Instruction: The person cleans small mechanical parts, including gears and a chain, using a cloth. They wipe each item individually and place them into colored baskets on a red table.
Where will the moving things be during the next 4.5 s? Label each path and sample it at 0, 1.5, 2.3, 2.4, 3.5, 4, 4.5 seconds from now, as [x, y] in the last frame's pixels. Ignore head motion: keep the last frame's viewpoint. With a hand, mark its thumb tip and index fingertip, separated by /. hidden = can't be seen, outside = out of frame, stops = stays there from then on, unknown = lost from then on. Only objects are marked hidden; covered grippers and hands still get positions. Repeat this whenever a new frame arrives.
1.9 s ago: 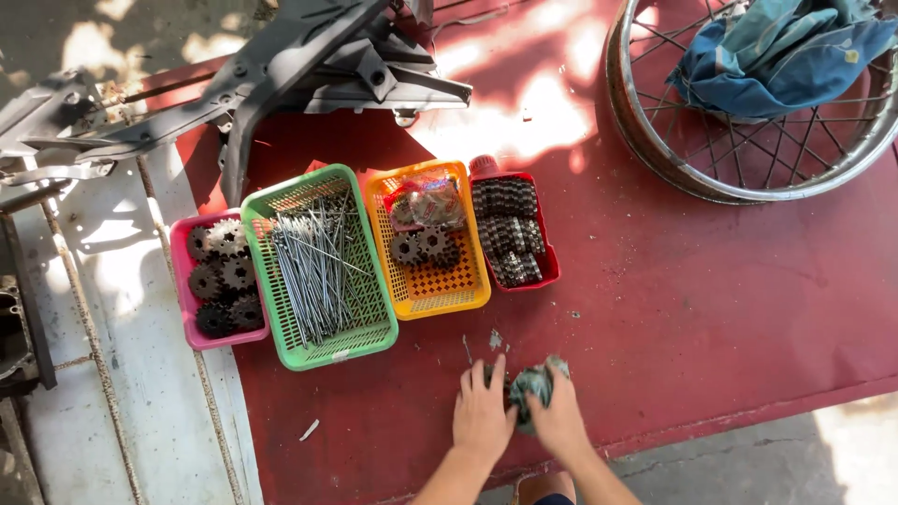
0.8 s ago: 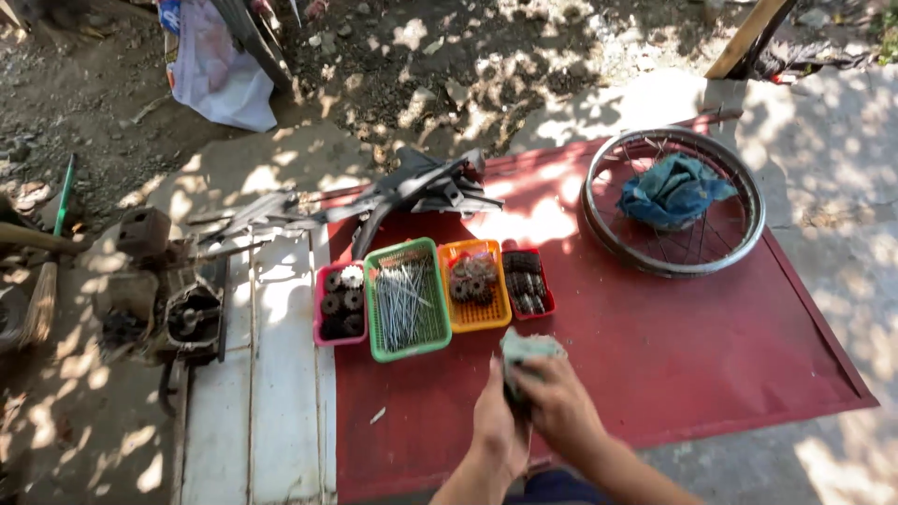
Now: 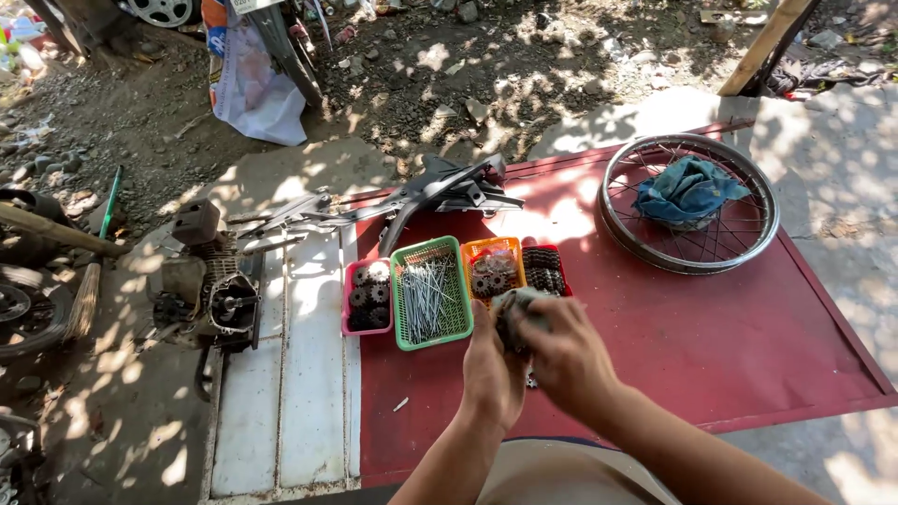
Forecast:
grey-green cloth: [519, 314] [579, 368] [571, 310] [568, 310] [592, 322] [582, 382] [591, 330]
small dark metal sprocket: hidden [551, 361] [538, 325] [538, 328] [561, 347] [548, 345] [536, 343]
left hand: [476, 307]/[529, 292] [567, 386]/[580, 309] [556, 333]/[552, 317] [555, 335]/[552, 319] [553, 362]/[557, 339] [559, 370]/[560, 346] [547, 351]/[545, 331]
right hand: [524, 338]/[511, 315] [591, 400]/[566, 353] [570, 337]/[558, 306] [570, 334]/[553, 309] [604, 302]/[600, 282] [590, 376]/[563, 348] [606, 310]/[592, 291]

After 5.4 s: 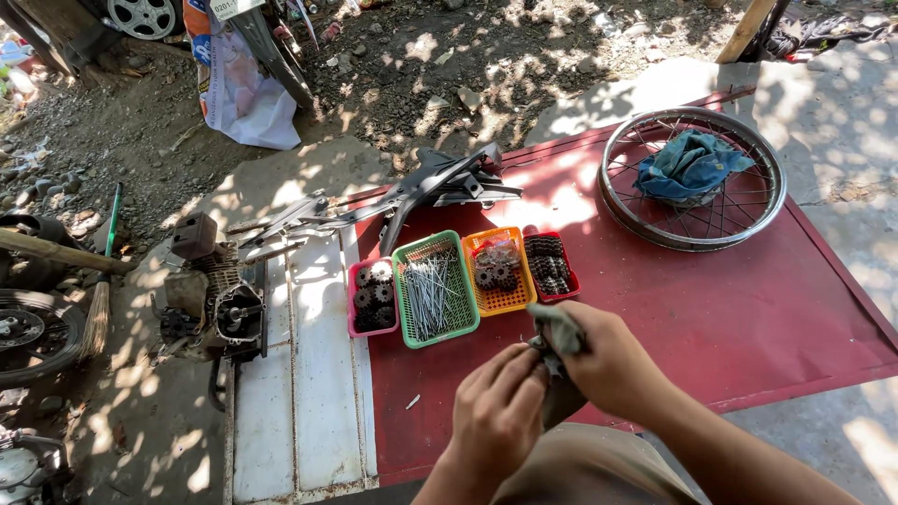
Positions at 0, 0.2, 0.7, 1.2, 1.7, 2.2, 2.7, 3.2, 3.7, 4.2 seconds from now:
grey-green cloth: [560, 351] [566, 345] [564, 380] [569, 345] [559, 375] [591, 322] [571, 377] [578, 371] [582, 360] [576, 373]
small dark metal sprocket: [542, 356] [520, 362] [539, 374] [520, 352] [535, 368] [531, 351] [547, 355] [531, 367] [551, 350] [544, 362]
left hand: [547, 381]/[539, 377] [529, 370]/[521, 359] [542, 387]/[535, 380] [524, 366]/[525, 344] [531, 384]/[530, 356] [542, 360]/[536, 343] [549, 379]/[545, 358] [541, 370]/[534, 362] [552, 377]/[551, 352] [548, 372]/[550, 353]
right hand: [559, 350]/[541, 335] [566, 327]/[549, 310] [572, 378]/[545, 362] [569, 335]/[547, 310] [566, 379]/[536, 355] [600, 307]/[587, 283] [573, 365]/[547, 350] [571, 364]/[548, 341] [568, 335]/[551, 314] [594, 389]/[548, 346]

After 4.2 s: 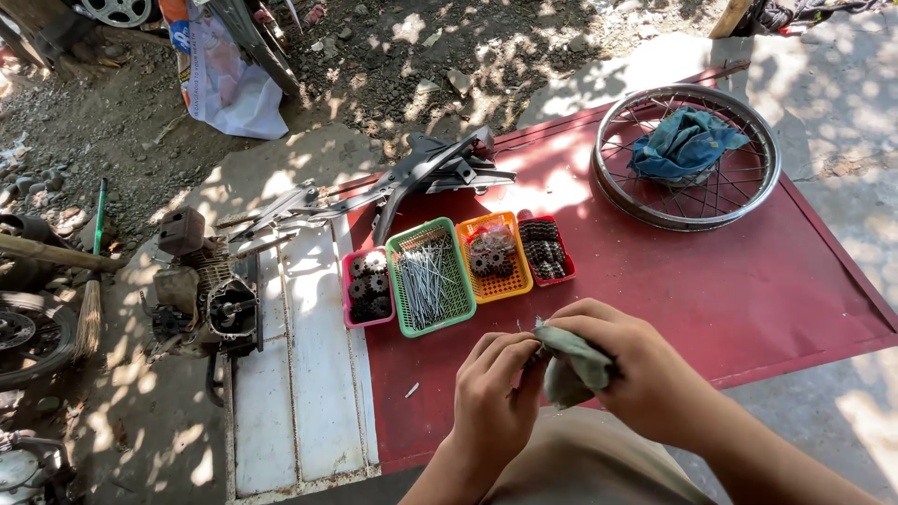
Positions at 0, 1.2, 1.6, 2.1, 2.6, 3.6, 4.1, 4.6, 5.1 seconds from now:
grey-green cloth: [571, 363] [575, 369] [579, 358] [564, 377] [570, 365] [570, 361] [573, 342] [576, 363] [593, 336]
left hand: [543, 362]/[544, 344] [540, 371]/[533, 359] [536, 375]/[535, 354] [542, 390]/[542, 363] [534, 368]/[530, 338] [534, 370]/[537, 345] [539, 363]/[533, 345] [548, 365]/[546, 350] [536, 354]/[529, 341]
right hand: [589, 378]/[542, 337] [559, 339]/[547, 336] [574, 344]/[557, 326] [558, 360]/[547, 360] [558, 357]/[539, 345] [560, 361]/[538, 347] [561, 314]/[548, 308] [563, 358]/[552, 355] [590, 328]/[573, 300]

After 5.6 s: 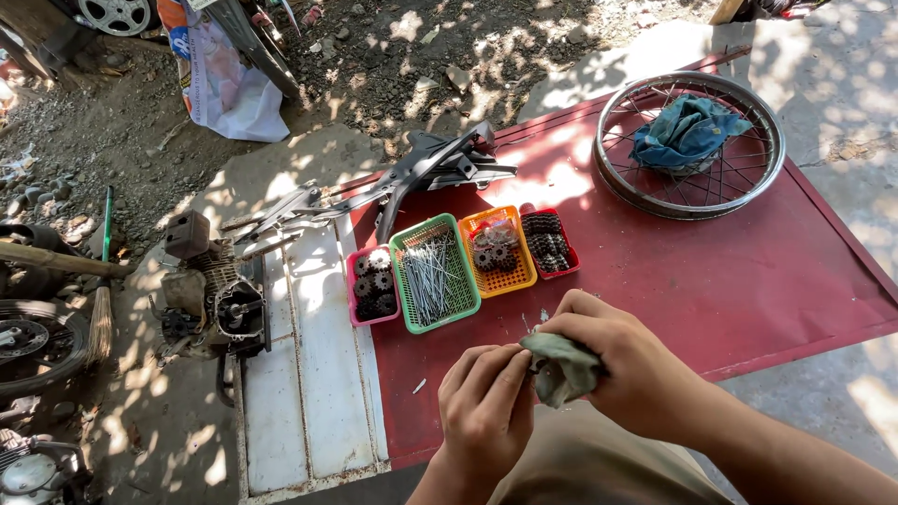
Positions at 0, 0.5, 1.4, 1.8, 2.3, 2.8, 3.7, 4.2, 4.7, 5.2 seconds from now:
grey-green cloth: [563, 368] [562, 357] [568, 340] [564, 366] [559, 351] [577, 350] [553, 324] [527, 309] [543, 319] [523, 306]
small dark metal sprocket: [518, 353] [512, 358] [512, 353] [536, 365] [516, 359] [520, 363] [511, 338] [488, 309] [475, 350] [509, 337]
left hand: [535, 372]/[530, 350] [519, 365]/[511, 349] [522, 359]/[518, 343] [539, 370]/[535, 356] [531, 365]/[524, 349] [539, 371]/[529, 358] [495, 339]/[507, 305] [474, 328]/[485, 297] [440, 319]/[480, 288] [485, 301]/[519, 269]
right hand: [566, 376]/[536, 346] [550, 355]/[527, 342] [557, 349]/[538, 325] [543, 348]/[540, 352] [560, 375]/[522, 338] [568, 327]/[550, 316] [555, 350]/[535, 295] [521, 401]/[491, 348] [565, 342]/[541, 299] [526, 315]/[509, 291]

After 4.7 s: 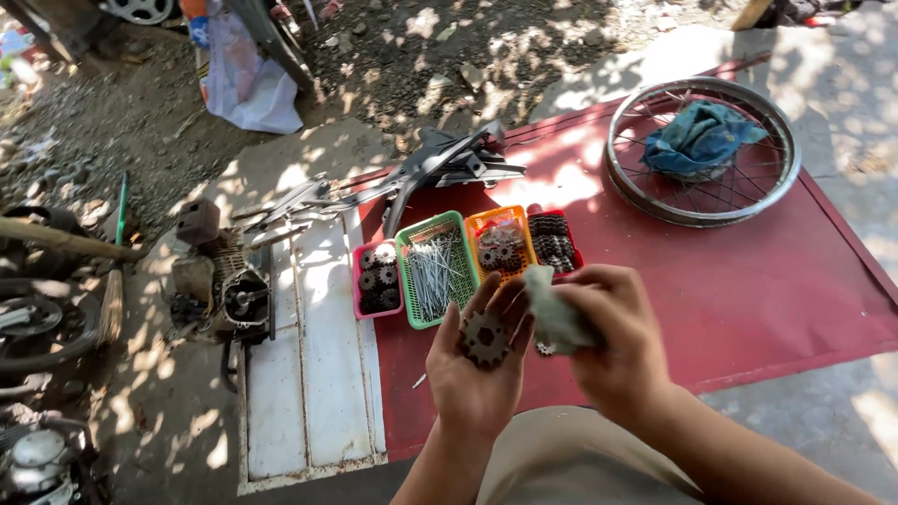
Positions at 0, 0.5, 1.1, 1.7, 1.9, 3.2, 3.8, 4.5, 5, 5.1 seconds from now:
grey-green cloth: [556, 311] [535, 298] [556, 358] [572, 315] [575, 307] [580, 317] [598, 318] [530, 333] [519, 277] [526, 263]
small dark metal sprocket: [484, 338] [519, 327] [538, 311] [567, 284] [551, 270] [553, 271] hidden hidden hidden hidden
left hand: [452, 305]/[494, 277] [498, 290]/[534, 261] [517, 277]/[538, 279] [561, 270]/[570, 270] [542, 257]/[552, 265] [553, 278]/[556, 279] [549, 352]/[532, 337] [506, 315]/[527, 317] [488, 268]/[524, 263] [468, 258]/[508, 261]
right hand: [576, 337]/[555, 291] [537, 307]/[523, 281] [564, 328]/[541, 310] [565, 290]/[573, 295] [570, 269]/[575, 270] [569, 277]/[572, 268] [572, 323]/[577, 312] [539, 328]/[529, 317] [506, 286]/[499, 270] [509, 304]/[490, 279]

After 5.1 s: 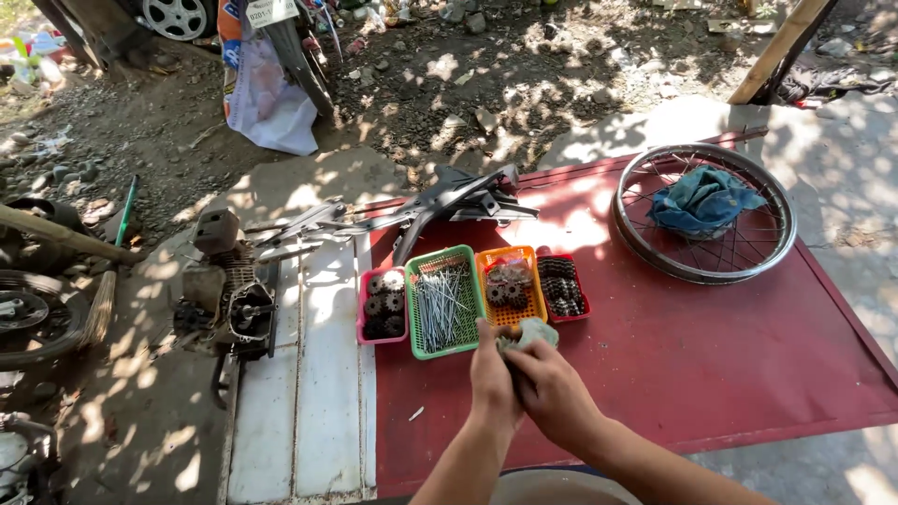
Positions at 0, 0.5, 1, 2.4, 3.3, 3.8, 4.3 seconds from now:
grey-green cloth: [533, 337] [512, 359] [518, 357] [524, 362] [570, 392] [540, 381] [528, 361]
left hand: [475, 326]/[514, 331] [476, 319]/[521, 317] [488, 320]/[521, 318] [486, 335]/[535, 334] [492, 337]/[531, 322] [506, 348]/[531, 323] [490, 345]/[531, 332]
right hand: [515, 377]/[497, 350] [518, 358]/[505, 335] [518, 339]/[507, 314] [540, 368]/[526, 347] [558, 349]/[548, 325] [538, 365]/[529, 341] [530, 390]/[515, 359]

